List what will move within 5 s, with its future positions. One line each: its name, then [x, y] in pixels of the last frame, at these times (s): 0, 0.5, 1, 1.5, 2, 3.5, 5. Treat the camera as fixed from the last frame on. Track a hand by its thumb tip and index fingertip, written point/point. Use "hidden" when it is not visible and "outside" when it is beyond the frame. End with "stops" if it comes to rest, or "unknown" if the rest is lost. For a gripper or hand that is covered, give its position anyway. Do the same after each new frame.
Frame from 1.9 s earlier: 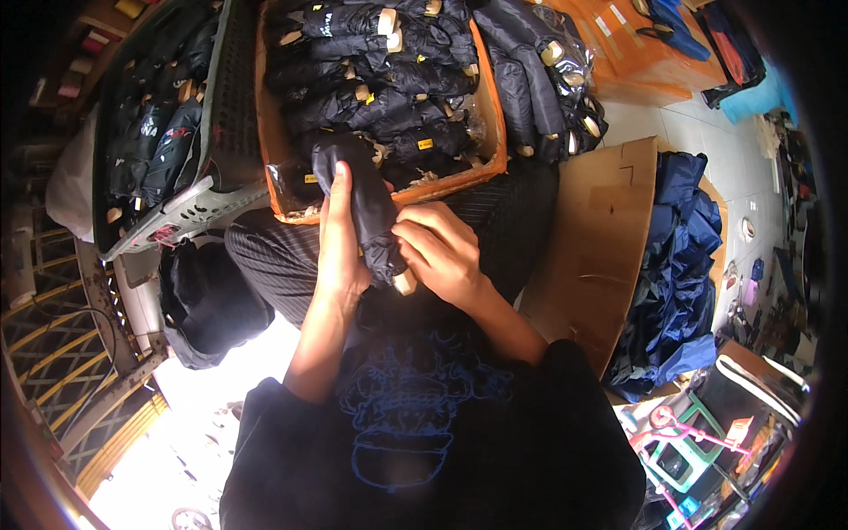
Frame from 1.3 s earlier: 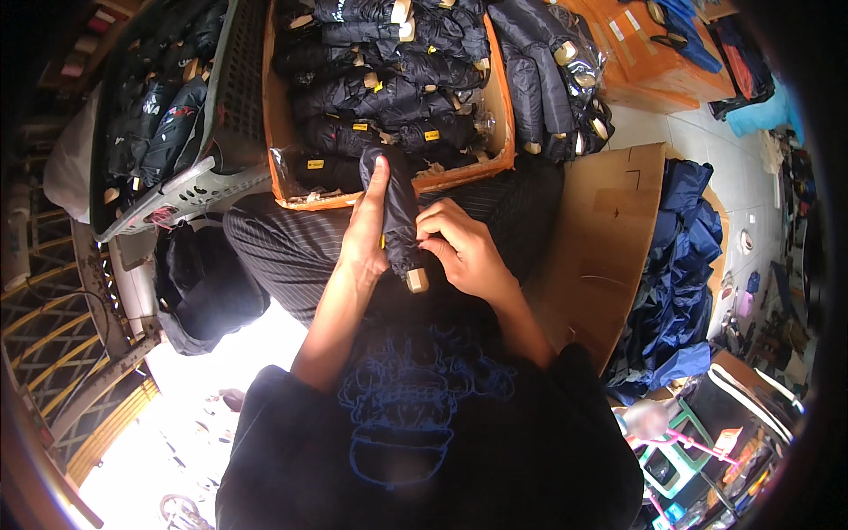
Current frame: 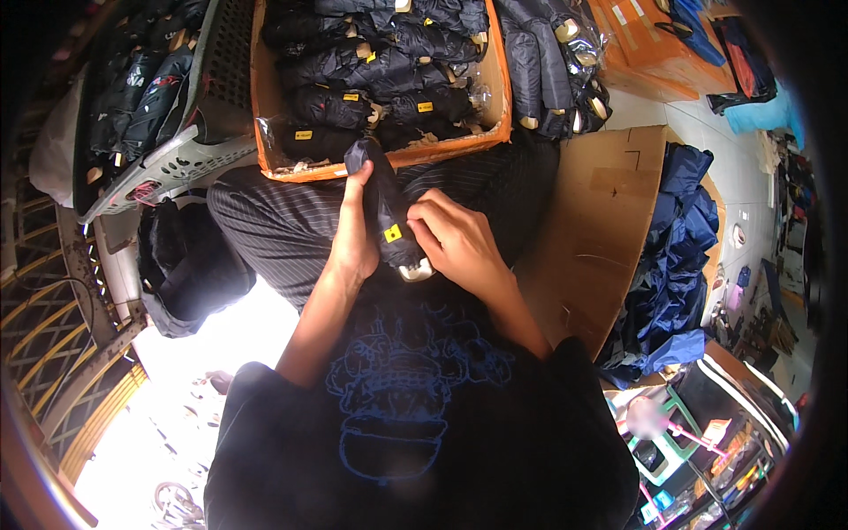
folded black umbrella in sleeve: [387, 209] [389, 219] [397, 264] [397, 268] [386, 268] [381, 261] [380, 215]
left hand: [364, 161]/[391, 174] [372, 167]/[397, 187] [396, 224]/[401, 224] [392, 214]/[386, 213] [368, 201]/[365, 222] [371, 187]/[374, 200] [375, 246]/[366, 239]
right hand: [413, 226]/[419, 221] [416, 239]/[420, 232] [416, 288]/[417, 281] [416, 284]/[420, 277] [406, 291]/[410, 282] [387, 295]/[384, 270] [388, 260]/[398, 250]

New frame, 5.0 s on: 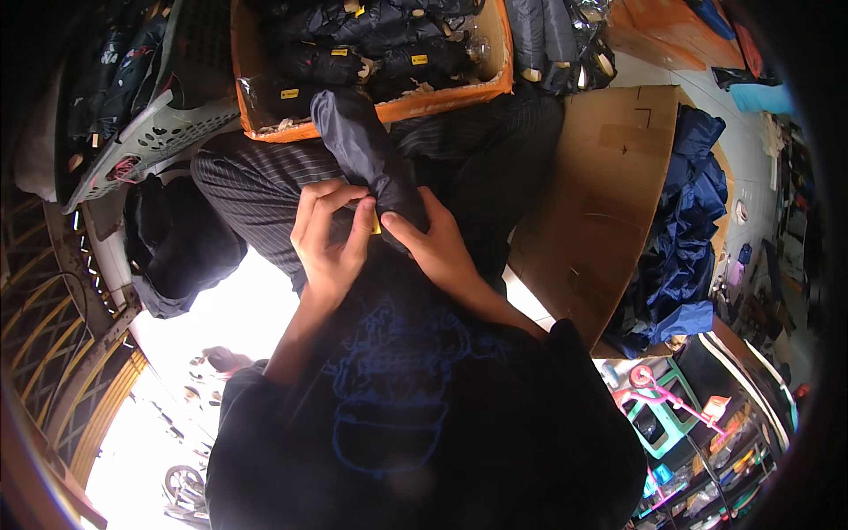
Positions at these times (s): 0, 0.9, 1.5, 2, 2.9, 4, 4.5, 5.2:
folded black umbrella in sleeve: [374, 170] [385, 141] [399, 137] [399, 137] [403, 129] [369, 136] [368, 133] [362, 125]
left hand: [369, 202]/[359, 195] [375, 188]/[371, 177] [383, 185]/[381, 165] [374, 179]/[373, 167] [386, 173]/[386, 165] [404, 143]/[389, 118] [404, 170]/[401, 137] [390, 131]/[381, 110]
right hand: [384, 218]/[394, 208] [401, 184]/[393, 187] [397, 197]/[393, 201] [398, 195]/[393, 198] [405, 167]/[393, 186] [398, 171]/[381, 182] [387, 169]/[390, 154] [383, 183]/[406, 145]

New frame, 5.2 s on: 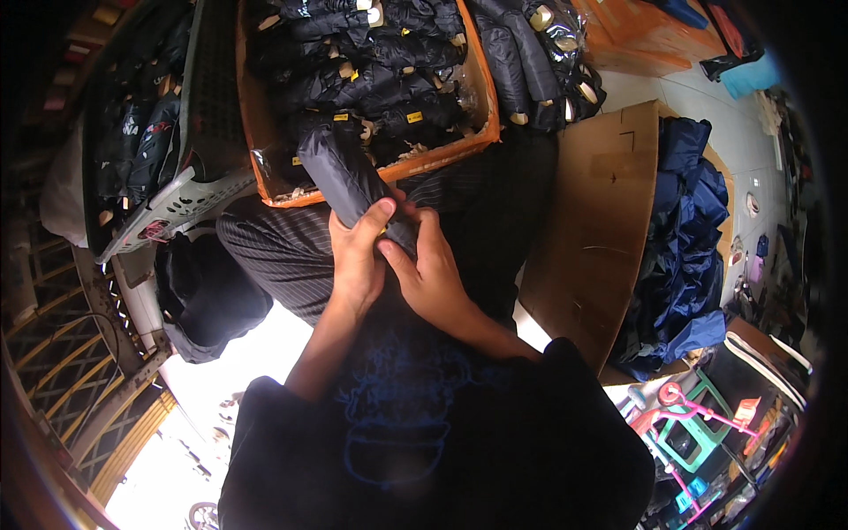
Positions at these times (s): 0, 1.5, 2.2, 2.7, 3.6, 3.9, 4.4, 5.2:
folded black umbrella in sleeve: [360, 195] [337, 198] [329, 197] [346, 187] outside [579, 1] stops
left hand: [383, 200]/[376, 178] [305, 198]/[361, 175] [296, 180]/[347, 161] [373, 192]/[377, 173] [349, 204]/[356, 195] [321, 159]/[324, 150] [328, 189]/[331, 153] [406, 519]/outside
right hand: [385, 244]/[402, 209] [369, 231]/[371, 212] [358, 244]/[369, 212] [382, 234]/[387, 194] [580, 18]/[592, 12] [593, 25]/[603, 21] [440, 128]/[417, 103] [501, 217]/[505, 201]

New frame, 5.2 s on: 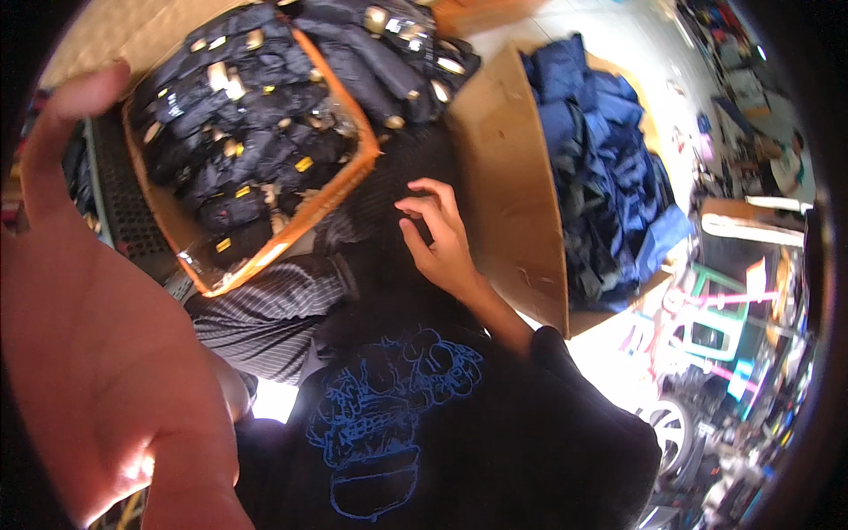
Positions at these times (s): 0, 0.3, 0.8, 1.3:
left hand: [243, 513]/[118, 478] outside [646, 134]/[642, 104] [527, 212]/[503, 198]
right hand: [400, 224]/[396, 207] [495, 258]/[499, 242] [599, 187]/[599, 166] [608, 159]/[604, 146]

